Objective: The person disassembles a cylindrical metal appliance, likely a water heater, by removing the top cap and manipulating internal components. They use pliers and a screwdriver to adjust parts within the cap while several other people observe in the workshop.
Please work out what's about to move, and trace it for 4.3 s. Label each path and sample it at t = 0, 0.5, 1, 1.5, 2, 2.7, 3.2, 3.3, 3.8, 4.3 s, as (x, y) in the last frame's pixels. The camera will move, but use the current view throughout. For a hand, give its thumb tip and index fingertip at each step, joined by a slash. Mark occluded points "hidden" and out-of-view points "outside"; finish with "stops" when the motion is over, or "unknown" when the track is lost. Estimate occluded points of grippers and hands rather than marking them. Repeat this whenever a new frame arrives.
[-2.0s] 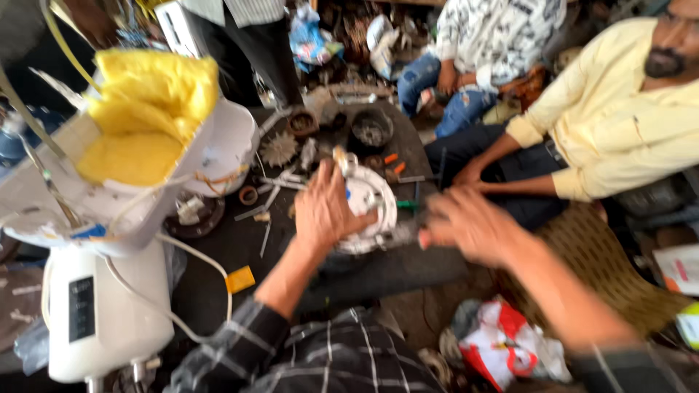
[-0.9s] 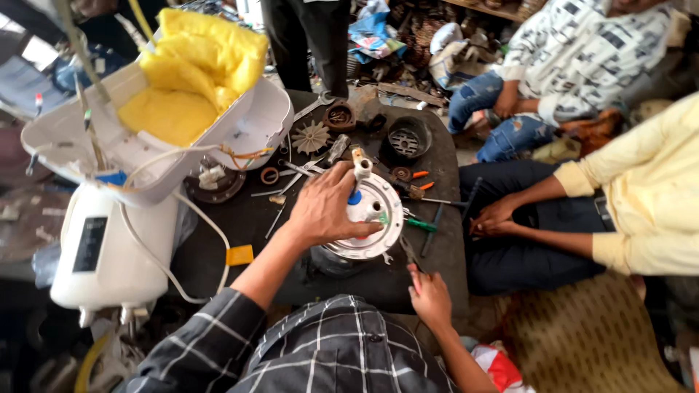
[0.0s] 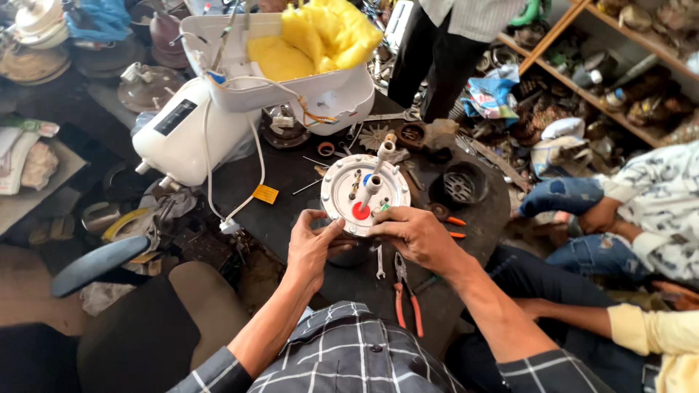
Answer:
steel water heater tank with white flange cap: (362, 203) (364, 198) (364, 194) (367, 193) (366, 193) (366, 193) (356, 197) (355, 194) (361, 183) (366, 180)
left hand: (340, 217)/(331, 213) (341, 216)/(342, 223) (340, 213)/(347, 222) (341, 213)/(351, 223) (340, 214)/(352, 222) (341, 216)/(351, 225) (355, 207)/(339, 202) (361, 198)/(332, 184) (385, 167)/(353, 159) (389, 161)/(357, 156)
right hand: (384, 242)/(369, 229) (376, 237)/(372, 224) (377, 230)/(375, 218) (379, 233)/(379, 219) (377, 235)/(377, 219) (385, 232)/(385, 218) (392, 218)/(401, 214) (393, 205)/(399, 202) (411, 179)/(421, 178) (417, 174)/(426, 172)

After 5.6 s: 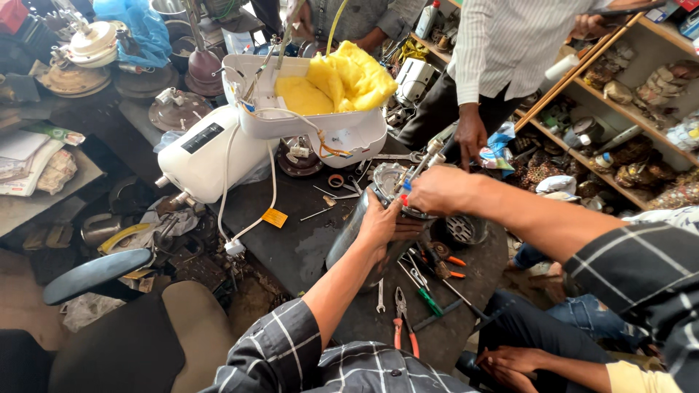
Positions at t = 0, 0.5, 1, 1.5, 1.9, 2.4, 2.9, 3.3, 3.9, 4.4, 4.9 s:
steel water heater tank with white flange cap: (377, 210) (376, 211) (378, 211) (378, 211) (377, 211) (377, 212) (378, 210) (380, 212) (381, 214) (381, 220) (380, 227)
left hand: (399, 200)/(365, 193) (399, 200)/(365, 190) (400, 200)/(364, 191) (400, 200)/(366, 191) (400, 199)/(366, 189) (400, 200)/(368, 189) (397, 199)/(377, 188) (399, 202)/(375, 187) (392, 211)/(365, 196) (382, 226)/(359, 205) (367, 245)/(349, 219)
right hand: (430, 205)/(430, 202) (424, 206)/(425, 203) (426, 219)/(410, 204) (424, 220)/(412, 199) (424, 219)/(418, 205) (424, 219)/(416, 206) (424, 219)/(416, 205) (422, 225)/(419, 212) (421, 234)/(415, 211) (410, 247)/(415, 228) (399, 267)/(396, 242)

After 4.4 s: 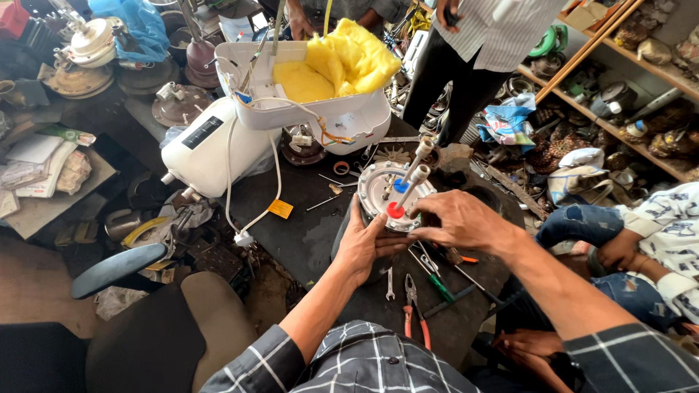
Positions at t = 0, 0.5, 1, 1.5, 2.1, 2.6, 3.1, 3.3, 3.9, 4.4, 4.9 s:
left hand: (383, 213)/(360, 192) (368, 233)/(350, 207) (365, 235)/(347, 207) (364, 236)/(346, 208) (363, 235)/(346, 209) (363, 236)/(346, 209) (361, 237)/(344, 211) (362, 238)/(341, 212) stops
right hand: (412, 235)/(417, 215) (401, 256)/(398, 230) (401, 257)/(391, 242) (401, 256)/(390, 237) (391, 250)/(403, 238) (403, 255)/(395, 239) (397, 257)/(393, 244) (412, 243)/(411, 232) (370, 120)/(367, 116) (351, 121)/(346, 119) (393, 143)/(390, 136)

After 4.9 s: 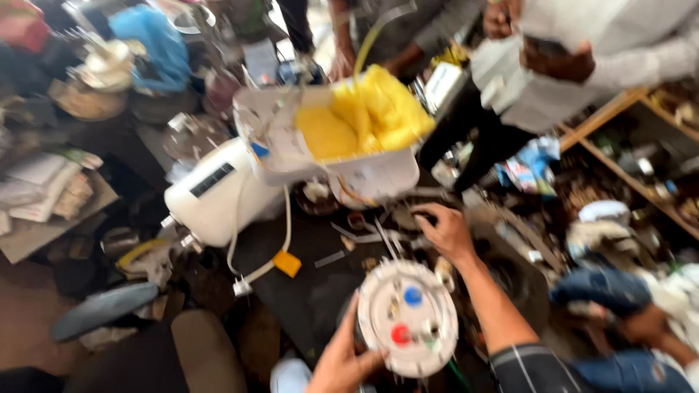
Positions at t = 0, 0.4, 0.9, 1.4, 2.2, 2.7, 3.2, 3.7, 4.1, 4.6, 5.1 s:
steel water heater tank with white flange cap: (404, 320) (408, 315) (408, 332) (403, 338) (399, 334) (404, 322) (402, 334) (412, 333) (405, 327) (455, 312) (501, 293)
left hand: (387, 350)/(362, 295) (386, 328)/(377, 290) (383, 336)/(377, 302) (381, 337)/(379, 307) (372, 329)/(376, 303) (381, 330)/(370, 273) (430, 352)/(474, 256) (476, 346)/(502, 249) (478, 332)/(511, 243) (511, 319)/(517, 221) (515, 304)/(521, 224)
right hand: (420, 219)/(418, 209) outside outside/(412, 373) (402, 386)/(397, 370) (387, 383)/(394, 368) (398, 378)/(400, 362) (395, 373)/(404, 365) (440, 372)/(451, 368) (442, 365)/(448, 357) (476, 341)/(489, 337) (485, 288)/(489, 286)

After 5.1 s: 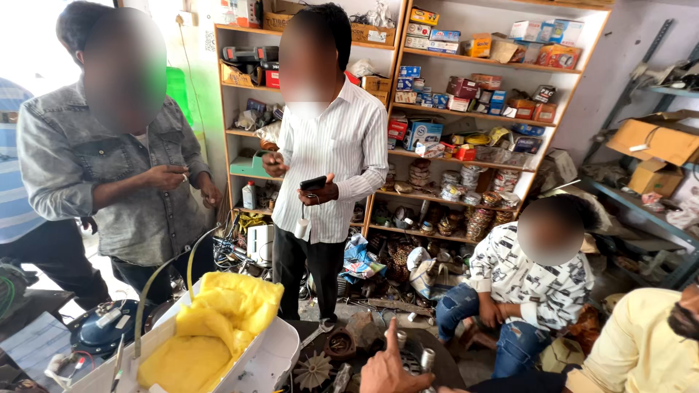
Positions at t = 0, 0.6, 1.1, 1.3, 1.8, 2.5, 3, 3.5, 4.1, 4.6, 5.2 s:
steel water heater tank with white flange cap: (413, 378) outside outside outside outside outside outside stops
left hand: (424, 379)/(382, 320) (421, 349)/(382, 299) (435, 383)/(397, 329) (441, 383)/(398, 326) (446, 376)/(406, 319) (445, 374)/(405, 319) (441, 373)/(405, 318) (440, 372)/(400, 316) stops
right hand: (403, 383)/(404, 379) (372, 354)/(376, 355) unknown

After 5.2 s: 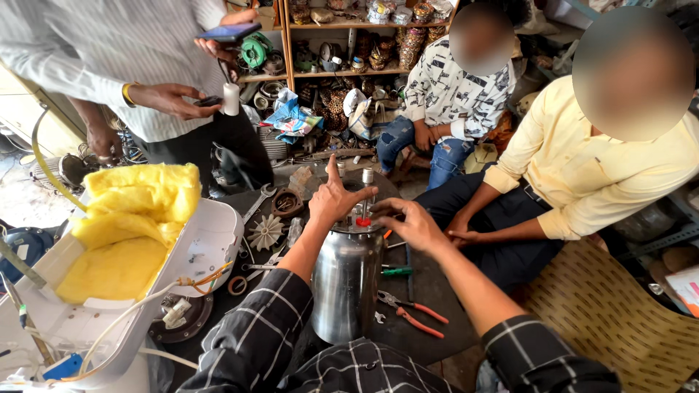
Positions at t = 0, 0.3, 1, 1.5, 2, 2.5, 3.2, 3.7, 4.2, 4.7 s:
steel water heater tank with white flange cap: (347, 273) (348, 274) (345, 275) (344, 274) (346, 275) (350, 277) (365, 285) stops
left hand: (376, 192)/(326, 153) (375, 192)/(324, 154) (372, 194)/(322, 155) (372, 195)/(321, 154) (364, 195)/(310, 158) (351, 205)/(286, 171) (353, 219)/(292, 182) stops
right hand: (378, 220)/(374, 211) (379, 221)/(379, 216) (378, 222)/(373, 217) (378, 224)/(374, 218) (374, 224)/(369, 219) (365, 233)/(358, 230) (366, 250)/(374, 234) (386, 248)/(372, 240) (385, 248)/(371, 243) (384, 246)/(369, 238)

